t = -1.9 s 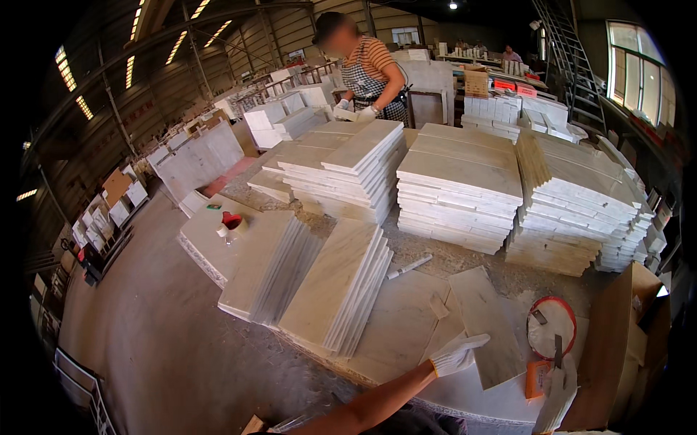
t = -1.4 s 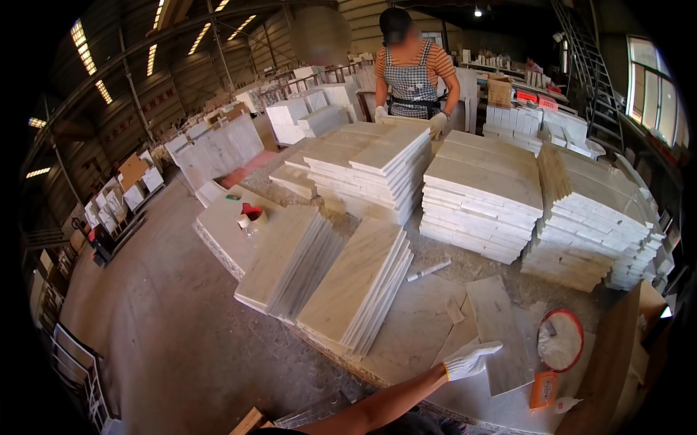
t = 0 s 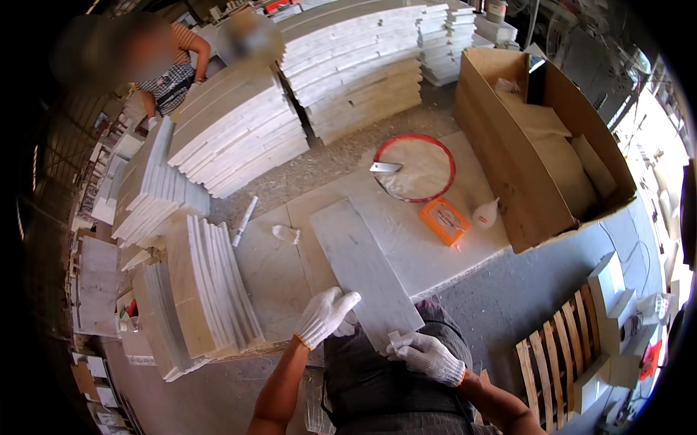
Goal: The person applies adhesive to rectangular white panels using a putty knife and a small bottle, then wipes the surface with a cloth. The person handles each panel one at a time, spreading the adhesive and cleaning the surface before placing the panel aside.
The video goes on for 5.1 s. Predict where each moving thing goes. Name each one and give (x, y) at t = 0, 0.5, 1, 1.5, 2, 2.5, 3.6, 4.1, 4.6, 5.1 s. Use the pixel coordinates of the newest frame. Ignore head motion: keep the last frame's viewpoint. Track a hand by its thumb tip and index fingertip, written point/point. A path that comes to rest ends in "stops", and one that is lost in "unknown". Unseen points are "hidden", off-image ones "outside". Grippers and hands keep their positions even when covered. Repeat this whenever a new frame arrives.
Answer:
rectangular white marble panel: (365, 270) (376, 261) (376, 261) (376, 261) (376, 261) (376, 261) (370, 264) (370, 264) (369, 267) (364, 261)
flat metal scraper blade: (399, 340) (426, 319) (451, 297) (412, 297) (389, 311) (417, 293) (399, 301) (401, 309) (421, 324) (380, 288)
left hand: (358, 302)/(349, 303) (347, 301)/(344, 300) (428, 346)/(422, 306) (384, 355)/(389, 364) (388, 313)/(393, 315) (380, 346)/(381, 346) (384, 328)/(391, 334) (384, 328)/(390, 332) (379, 333)/(387, 341) (406, 319)/(397, 304)
right hand: (400, 351)/(391, 350) (436, 353)/(427, 350) (456, 315)/(451, 303) (437, 308)/(426, 291) (412, 319)/(401, 305) (440, 309)/(434, 291) (430, 307)/(417, 295) (431, 313)/(418, 302) (449, 328)/(436, 317) (403, 304)/(401, 278)

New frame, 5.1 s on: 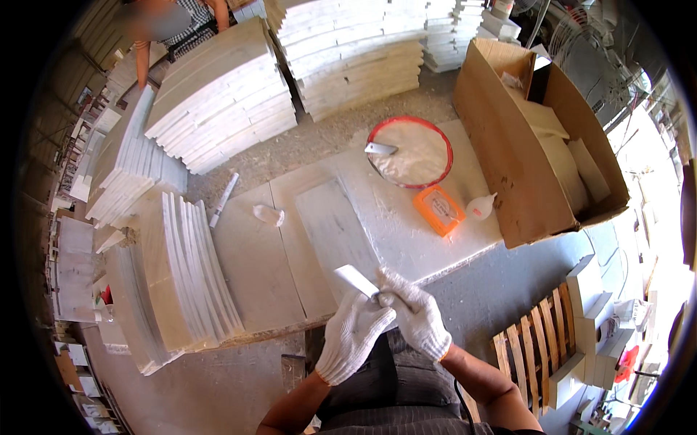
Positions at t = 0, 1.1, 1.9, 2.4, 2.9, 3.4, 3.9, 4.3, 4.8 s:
flat metal scraper blade: (358, 283) (309, 277) (277, 290) (273, 290) stops
flat metal scraper blade: (381, 149) hidden (285, 272) (270, 292) (270, 279) (269, 283) (267, 287) (262, 303) (266, 300)
left hand: (389, 315)/(378, 300) (317, 301)/(323, 293) (278, 304)/(285, 302) (270, 311)/(279, 311) stops
right hand: (384, 299)/(380, 271) (384, 146)/(381, 129) (303, 280)/(292, 264) (287, 297)/(277, 283) (287, 295)/(276, 283) (290, 319)/(273, 298) (286, 300)/(274, 289) (289, 306)/(268, 292) (290, 312)/(272, 294)

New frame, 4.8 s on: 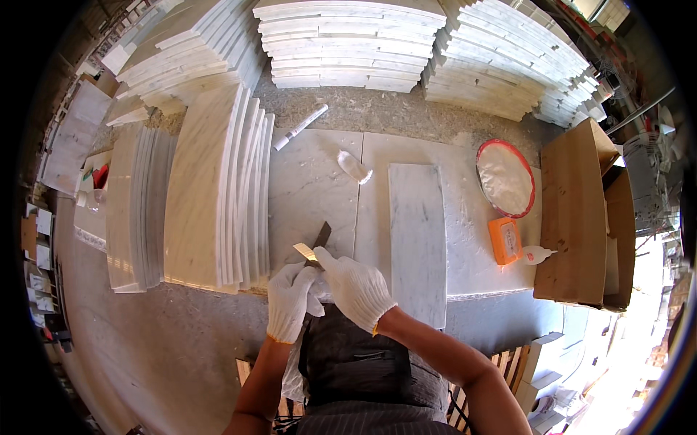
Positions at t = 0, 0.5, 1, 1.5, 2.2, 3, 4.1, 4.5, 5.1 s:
flat metal scraper blade: (319, 243) (320, 244) (319, 247) (319, 247) (318, 245) (320, 247) (327, 255) (324, 257) (324, 212)
flat metal scraper blade: (307, 253) (310, 247) (331, 225) (327, 224) (306, 251) (313, 255) (350, 236) (322, 263) (381, 237)
left hand: (311, 270)/(317, 272) (312, 267)/(318, 271) (313, 267)/(318, 268) (313, 267)/(317, 268) (311, 268)/(314, 270) (312, 270)/(314, 268) (310, 279)/(310, 270) (311, 276)/(307, 267) (317, 250)/(322, 244)
right hand: (331, 276)/(320, 250) (331, 267)/(320, 247) (346, 246)/(338, 231) (343, 247)/(338, 231) (334, 262)/(318, 241) (341, 272)/(330, 251) (362, 265)/(355, 249) (354, 275)/(338, 251) (381, 267)/(365, 254)

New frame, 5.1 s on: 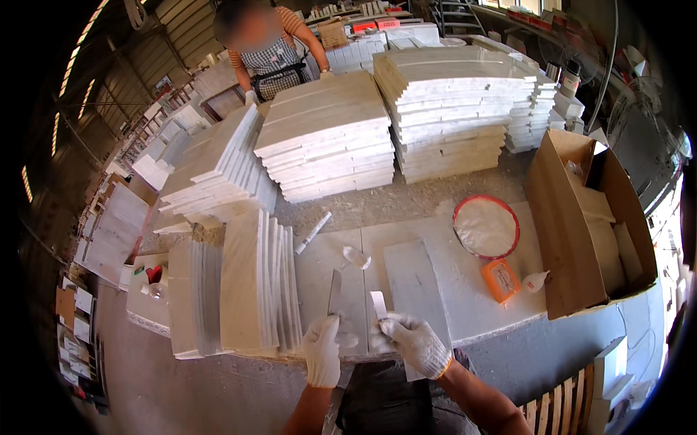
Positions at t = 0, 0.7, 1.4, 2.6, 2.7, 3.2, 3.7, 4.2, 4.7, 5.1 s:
flat metal scraper blade: (334, 295) (350, 319) (336, 325) (340, 329) (342, 328) (344, 330) (374, 335) (357, 289) (408, 327) (417, 347)
flat metal scraper blade: (379, 306) (363, 310) (371, 310) (338, 332) (357, 314) (345, 329) (381, 312) (421, 306) (488, 243) (493, 246)
left hand: (333, 322)/(338, 319) (347, 333)/(344, 324) (342, 342)/(346, 336) (337, 344)/(335, 341) (333, 345)/(329, 338) (331, 348)/(329, 338) (359, 340)/(355, 333) (346, 312)/(343, 308) (386, 338)/(394, 341) (395, 353)/(405, 361)
right hand: (381, 327)/(371, 321) (365, 323)/(359, 320) (379, 326)/(376, 305) (359, 343)/(346, 325) (367, 330)/(357, 312) (363, 349)/(352, 331) (390, 335)/(393, 305) (432, 327)/(432, 303) (496, 258)/(496, 253) (446, 373)/(448, 351)

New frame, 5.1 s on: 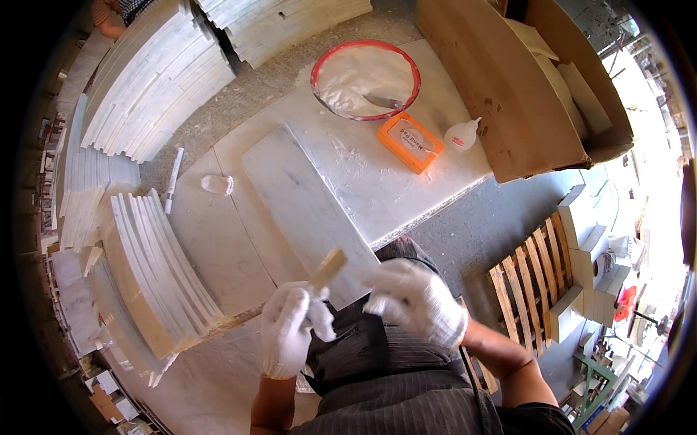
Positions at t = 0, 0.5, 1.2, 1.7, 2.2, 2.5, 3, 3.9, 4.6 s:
flat metal scraper blade: (326, 272) (442, 283) (443, 248) (436, 247) (424, 256) (423, 258) (420, 260) (411, 272) (407, 275)
left hand: (299, 292)/(319, 294) (374, 320)/(376, 307) (325, 314)/(326, 294) (376, 329)/(378, 300) (336, 210)/(315, 166) (391, 348)/(397, 312) (327, 255)/(319, 229) (315, 244)/(300, 216) (299, 195)/(287, 169)
right hand: (373, 302)/(365, 268) (434, 287)/(411, 282) (432, 264)/(420, 259) (426, 262)/(410, 260) (413, 278)/(386, 276) (385, 302)/(380, 285) (388, 298)/(388, 293) (406, 296)/(389, 302) (399, 298)/(386, 304)

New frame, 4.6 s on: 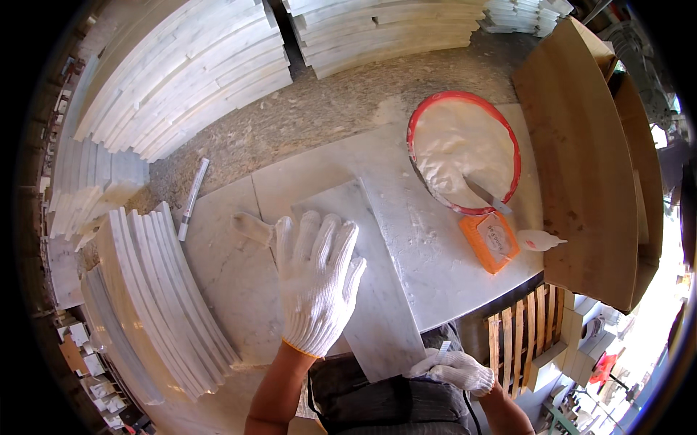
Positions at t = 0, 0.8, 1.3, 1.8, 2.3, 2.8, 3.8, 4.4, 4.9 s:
flat metal scraper blade: (442, 351) (491, 333) (522, 310) (416, 296) (472, 194) (461, 193) (367, 231) (390, 288) (385, 256)
small white glue bottle: (538, 240) (538, 240) (517, 265) (280, 325) (290, 314) (293, 314) (301, 313) (304, 307) (330, 293)
left hand: (360, 264)/(353, 234) (516, 255)/(539, 221) (520, 294)/(527, 277) (306, 322)/(283, 316) (312, 314)/(301, 313) (315, 314)/(303, 312) (320, 316)/(297, 306) (323, 309)/(301, 297) (348, 301)/(332, 288)
right hand: (432, 374)/(415, 372) (480, 354)/(470, 331) (507, 339)/(520, 303) (441, 320)/(436, 290) (493, 221)/(493, 198) (480, 218)/(479, 198) (392, 251)/(391, 230) (404, 303)/(387, 299) (408, 272)/(389, 243)

